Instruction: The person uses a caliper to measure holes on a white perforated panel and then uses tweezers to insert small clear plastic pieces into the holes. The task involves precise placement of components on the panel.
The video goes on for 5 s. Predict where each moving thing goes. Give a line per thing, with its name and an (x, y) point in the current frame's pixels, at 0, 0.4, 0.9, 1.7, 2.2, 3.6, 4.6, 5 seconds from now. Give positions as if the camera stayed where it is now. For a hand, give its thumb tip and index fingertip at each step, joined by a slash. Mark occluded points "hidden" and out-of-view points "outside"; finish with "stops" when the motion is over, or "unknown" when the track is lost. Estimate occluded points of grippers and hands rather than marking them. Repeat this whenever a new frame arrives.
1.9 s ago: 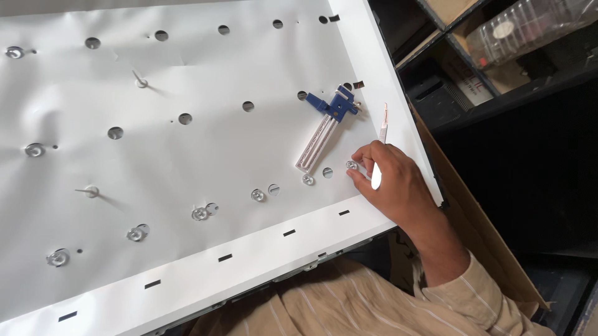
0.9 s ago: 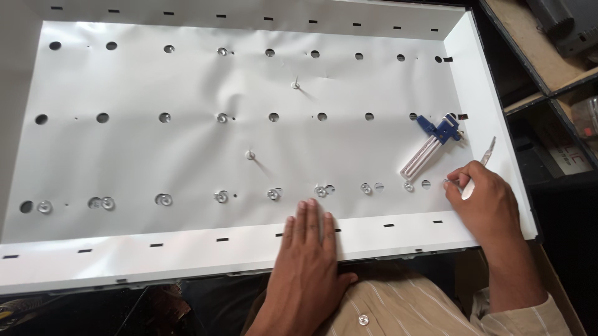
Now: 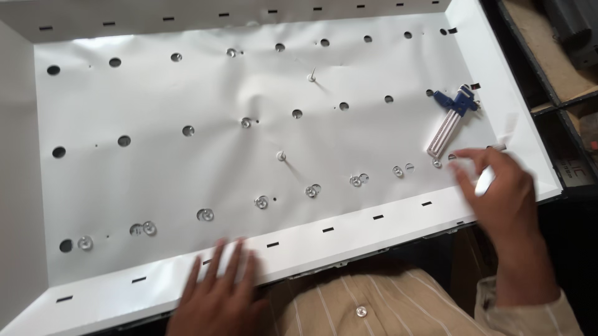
blue and white caliper-style circle cutter: (452, 117) (452, 117) (452, 117) (452, 117) (452, 117) (452, 117) (521, 75) (358, 61)
metal scalpel: (495, 159) (380, 242) (362, 229) (441, 225) (399, 214) (320, 213) (317, 220) (317, 220)
left hand: (274, 284)/(262, 235) (292, 298)/(297, 268) (324, 270)/(312, 220) (294, 278)/(275, 239) (328, 278)/(329, 259) (297, 221)/(307, 203) (313, 255)/(311, 222) (322, 246)/(312, 219)
right hand: (455, 168)/(476, 175) (359, 276)/(390, 274) (342, 280)/(328, 219) (435, 226)/(405, 193) (393, 223)/(392, 215) (439, 152)/(452, 138) (512, 84)/(516, 64) (391, 58)/(365, 39)

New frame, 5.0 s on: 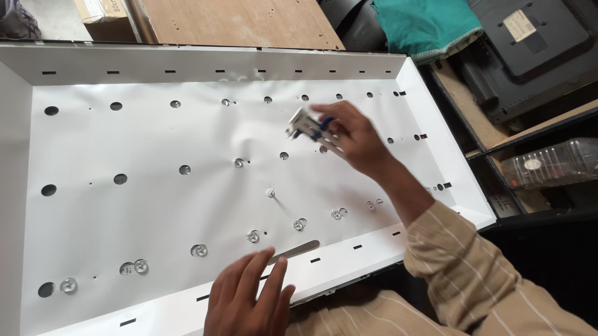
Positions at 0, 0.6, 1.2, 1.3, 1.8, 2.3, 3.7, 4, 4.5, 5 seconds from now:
blue and white caliper-style circle cutter: (313, 129) (261, 156) (266, 146) (266, 146) (253, 146) (239, 165) (250, 160) (265, 165) (265, 155) (391, 167)
left hand: (288, 290)/(278, 263) (300, 232)/(258, 188) (294, 218)/(260, 181) (294, 217)/(260, 181) (292, 219)/(257, 184) (297, 223)/(261, 187) (302, 247)/(261, 250) (303, 244)/(262, 247) (311, 239)/(266, 224) (254, 170)/(255, 168)
right hand: (337, 127)/(316, 113) (268, 162)/(258, 153) (268, 155)/(260, 146) (267, 154)/(258, 145) (259, 148)/(255, 134) (261, 146)/(254, 146) (257, 149)/(262, 137) (262, 150)/(274, 139) (272, 144)/(297, 141) (417, 155)/(423, 155)

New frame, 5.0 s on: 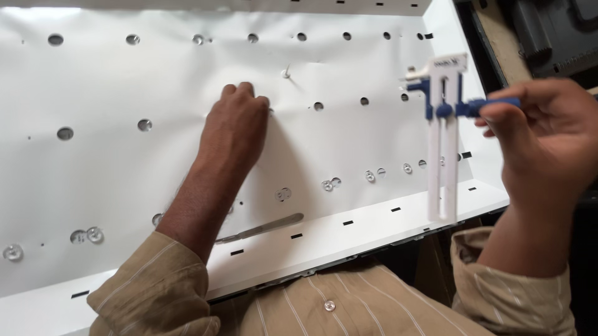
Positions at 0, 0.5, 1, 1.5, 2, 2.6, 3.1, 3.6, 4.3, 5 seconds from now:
blue and white caliper-style circle cutter: (445, 121) (476, 156) (481, 155) (475, 155) (475, 161) (473, 165) (479, 151) (348, 83) (221, 97) (218, 99)
left hand: (259, 113)/(261, 111) (256, 109)/(254, 112) (61, 163)/(66, 148) (235, 126)/(255, 113) (240, 123)/(257, 112) (252, 127)/(263, 123) (202, 93)/(237, 72) (246, 184)/(215, 139) (292, 255)/(262, 216) (293, 249)/(262, 211)
right hand: (485, 106)/(489, 108) (520, 146)/(523, 145) (523, 147)/(526, 149) (517, 154)/(518, 151) (519, 157)/(520, 156) (517, 156)/(516, 159) (523, 150)/(513, 149) (373, 47)/(360, 35) (240, 93)/(213, 86) (237, 92)/(208, 90)

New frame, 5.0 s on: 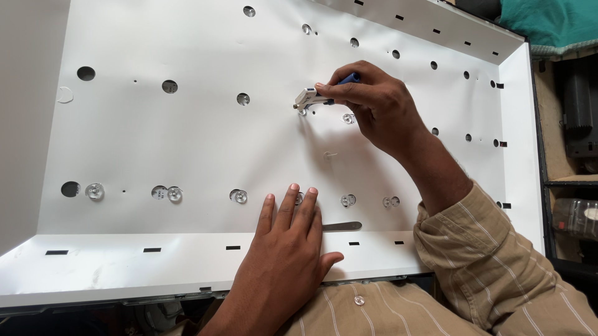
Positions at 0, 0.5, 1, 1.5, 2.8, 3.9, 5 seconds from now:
blue and white caliper-style circle cutter: (319, 96) (318, 97) (304, 94) (303, 97) (324, 92) (306, 88) (304, 93)
left hand: (342, 254)/(313, 210) (350, 214)/(313, 159) (344, 209)/(311, 156) (342, 208)/(309, 155) stops
right hand: (335, 95)/(316, 86) (327, 84)/(318, 88) (318, 103)/(314, 91) (295, 104)/(296, 88) (332, 71)/(340, 61) (313, 84)/(311, 74) (299, 78)/(319, 61)

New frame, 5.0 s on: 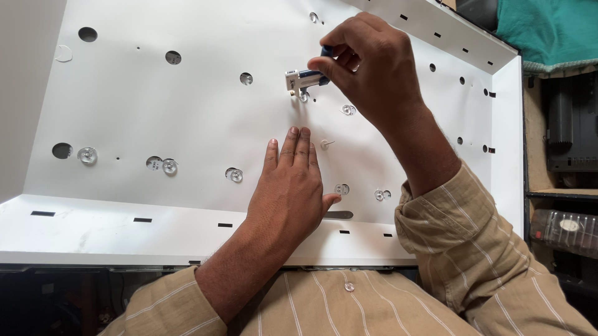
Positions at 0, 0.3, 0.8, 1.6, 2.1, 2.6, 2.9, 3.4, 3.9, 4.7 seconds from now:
blue and white caliper-style circle cutter: (312, 77) (321, 79) (325, 94) (517, 170) (555, 241) (544, 241) (540, 234) (534, 229) (528, 232) (511, 225)
thin white crescent-shaped scrap: hidden hidden hidden (313, 73) (328, 66) hidden hidden hidden hidden (220, 173)
left hand: (339, 195)/(310, 144) (338, 194)/(310, 144) (341, 193)/(311, 141) (307, 128)/(298, 107) (315, 68)/(321, 62) (319, 75)/(334, 73) (302, 89)/(331, 68) (294, 111)/(318, 81) (310, 108)/(309, 105) (177, 192)/(202, 175)
right hand: (308, 61)/(330, 45) (313, 60)/(340, 48) (316, 63)/(353, 61) (579, 166)/(559, 173) outside/(578, 252) (597, 246)/(565, 250) (589, 243)/(557, 243) (588, 233)/(559, 237) (582, 229)/(554, 237) (537, 226)/(521, 231)

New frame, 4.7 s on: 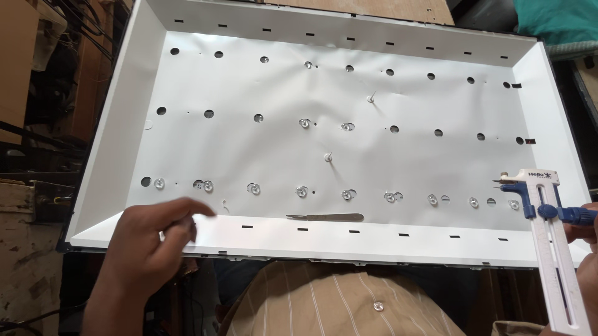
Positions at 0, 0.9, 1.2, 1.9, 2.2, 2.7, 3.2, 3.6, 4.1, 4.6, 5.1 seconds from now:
blue and white caliper-style circle cutter: (549, 224) (544, 217) (536, 213) (593, 230) outside (562, 218) (518, 148) (456, 120) (432, 126) (430, 126) (426, 126)
left hand: (192, 222)/(213, 207) (300, 263)/(278, 242) (318, 275)/(307, 275) (340, 128)/(356, 132) (341, 133)/(358, 133) (353, 146)/(374, 143) (387, 168)/(406, 142) (392, 168)/(400, 146) (394, 163)/(403, 147) stops
right hand: (579, 222)/(565, 230) outside/(572, 220) outside/(592, 204) outside outside outside/(576, 184) (525, 155)/(534, 123) (468, 125)/(458, 105) (447, 128)/(436, 114) (442, 128)/(432, 113) (434, 130)/(424, 117)

